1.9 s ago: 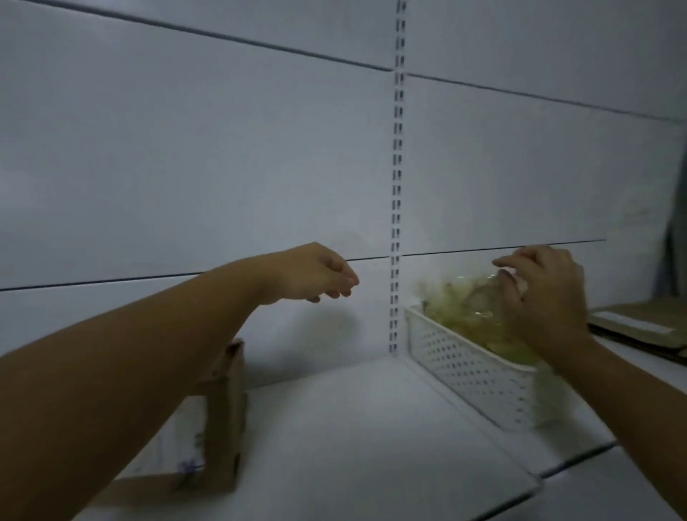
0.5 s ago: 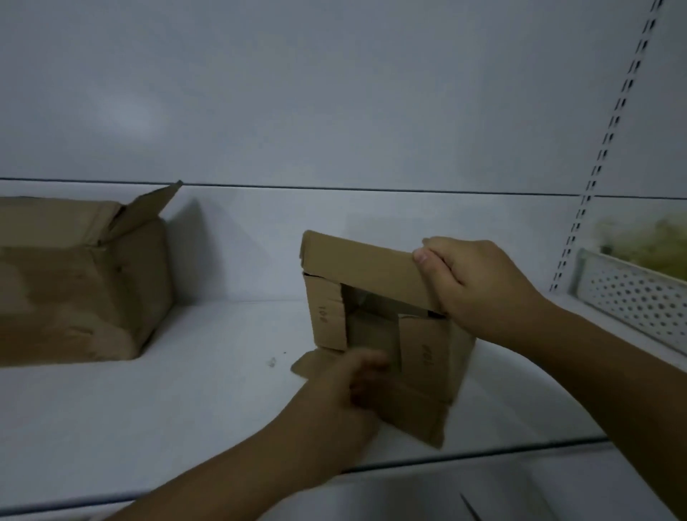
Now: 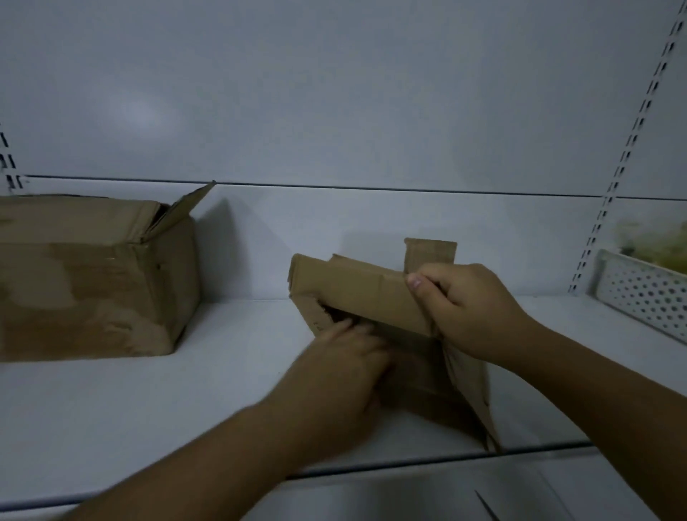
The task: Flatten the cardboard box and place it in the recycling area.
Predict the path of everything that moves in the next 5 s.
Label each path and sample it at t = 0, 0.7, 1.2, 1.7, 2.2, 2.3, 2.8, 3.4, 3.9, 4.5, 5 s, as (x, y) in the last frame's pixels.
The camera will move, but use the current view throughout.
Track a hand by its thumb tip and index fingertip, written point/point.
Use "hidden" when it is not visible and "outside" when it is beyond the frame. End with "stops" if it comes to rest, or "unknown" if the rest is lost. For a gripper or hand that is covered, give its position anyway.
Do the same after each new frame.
small brown cardboard box: (397, 344) (378, 344) (380, 350) (381, 363) (388, 362) (413, 369) outside outside outside outside outside
left hand: (387, 374)/(408, 348) (347, 290)/(344, 279) (358, 325)/(354, 300) (355, 327)/(353, 306) (344, 335)/(312, 297) (361, 333)/(322, 308) outside outside outside outside outside
right hand: (406, 272)/(425, 310) (326, 365)/(308, 351) (413, 309)/(417, 308) (442, 313)/(443, 290) (468, 315)/(483, 310) (479, 316)/(508, 298) outside outside outside outside outside

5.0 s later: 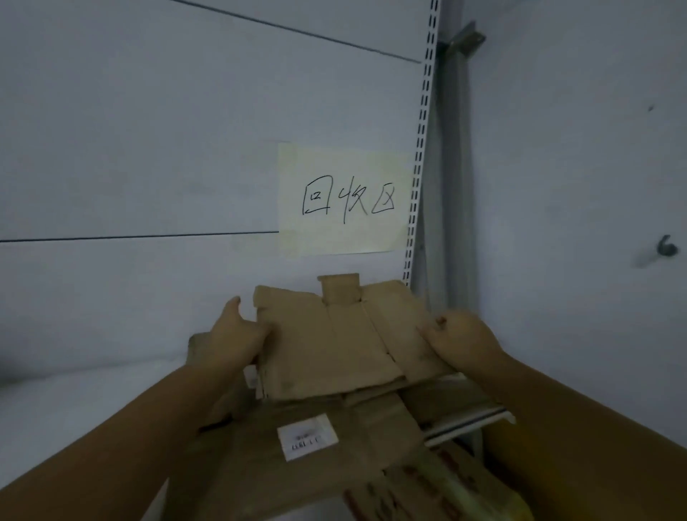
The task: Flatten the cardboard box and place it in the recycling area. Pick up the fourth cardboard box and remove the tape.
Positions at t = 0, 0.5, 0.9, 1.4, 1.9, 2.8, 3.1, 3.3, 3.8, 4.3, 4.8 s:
small brown cardboard box: (343, 342) (327, 356) (309, 367) hidden hidden hidden hidden hidden hidden hidden hidden
left hand: (270, 313)/(238, 294) (279, 368)/(257, 353) (109, 389)/(88, 362) unknown
right hand: (422, 324)/(440, 342) (361, 349)/(361, 351) (270, 321)/(262, 297) unknown

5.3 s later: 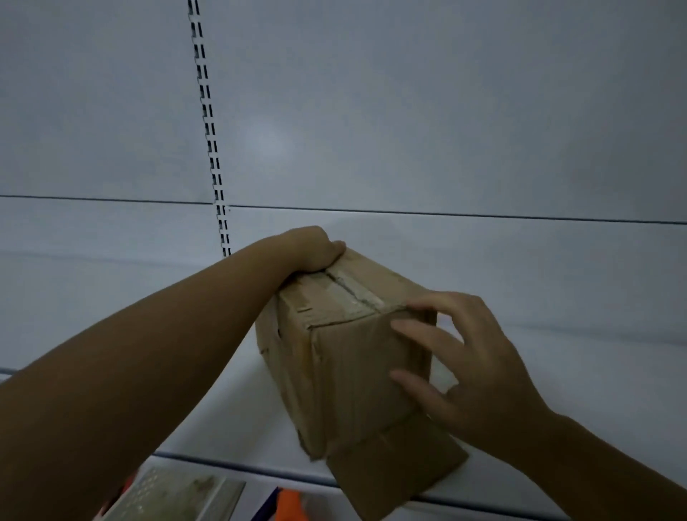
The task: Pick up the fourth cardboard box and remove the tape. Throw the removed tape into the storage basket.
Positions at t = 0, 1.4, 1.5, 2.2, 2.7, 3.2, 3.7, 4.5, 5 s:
larger cardboard box with torn patches: (346, 349) (346, 353) (349, 353) (354, 363) (362, 346) (356, 329) (356, 329) hidden hidden
strip of clear packing tape: (360, 286) (355, 295) (371, 300) (356, 206) (222, 178) (311, 134) outside outside outside
left hand: (343, 241)/(322, 250) (335, 241)/(316, 255) (337, 242)/(320, 256) (350, 223)/(360, 254) (205, 163)/(222, 165) (292, 100)/(316, 120) outside outside outside
right hand: (392, 364)/(398, 317) (390, 324)/(383, 331) (399, 287)/(391, 294) (373, 168)/(365, 170) (293, 262)/(294, 267) (425, 84)/(354, 132) outside outside outside

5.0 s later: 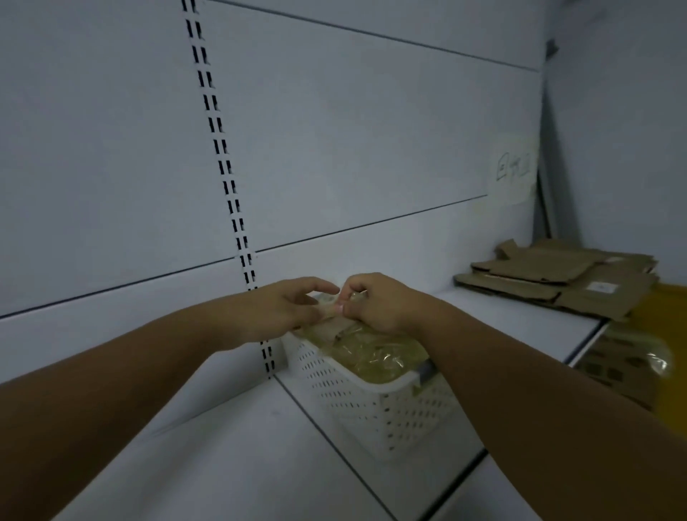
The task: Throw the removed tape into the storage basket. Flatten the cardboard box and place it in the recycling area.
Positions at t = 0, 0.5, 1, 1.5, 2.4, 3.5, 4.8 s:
strip of clear packing tape: (336, 312) (331, 326) (351, 325) (342, 313) hidden hidden hidden
left hand: (332, 309)/(346, 293) (324, 287)/(331, 267) (352, 343)/(344, 321) (287, 287)/(279, 280) unknown
right hand: (332, 302)/(335, 306) (329, 318)/(331, 311) (367, 267)/(367, 233) (367, 286)/(346, 270) unknown

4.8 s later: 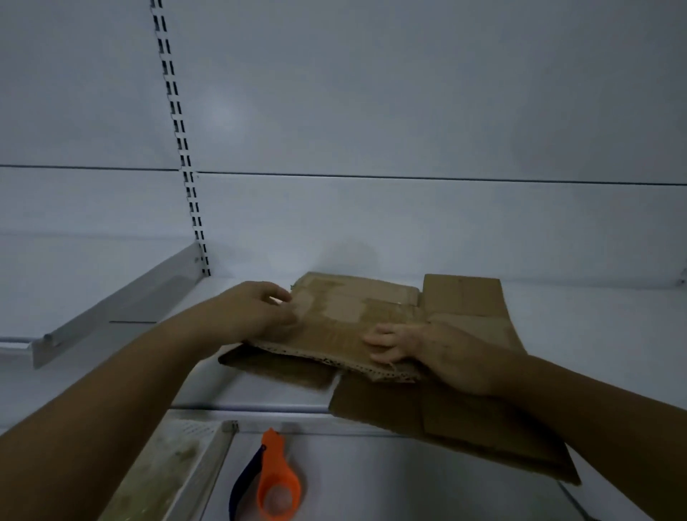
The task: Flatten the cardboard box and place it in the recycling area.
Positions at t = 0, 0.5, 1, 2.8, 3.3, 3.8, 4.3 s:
larger cardboard box with torn patches: (397, 349) (459, 347) outside outside outside outside outside
left hand: (300, 312)/(299, 304) (406, 341)/(375, 296) (616, 261)/(600, 253) outside outside outside outside
right hand: (393, 329)/(360, 354) (534, 334)/(576, 307) outside outside unknown

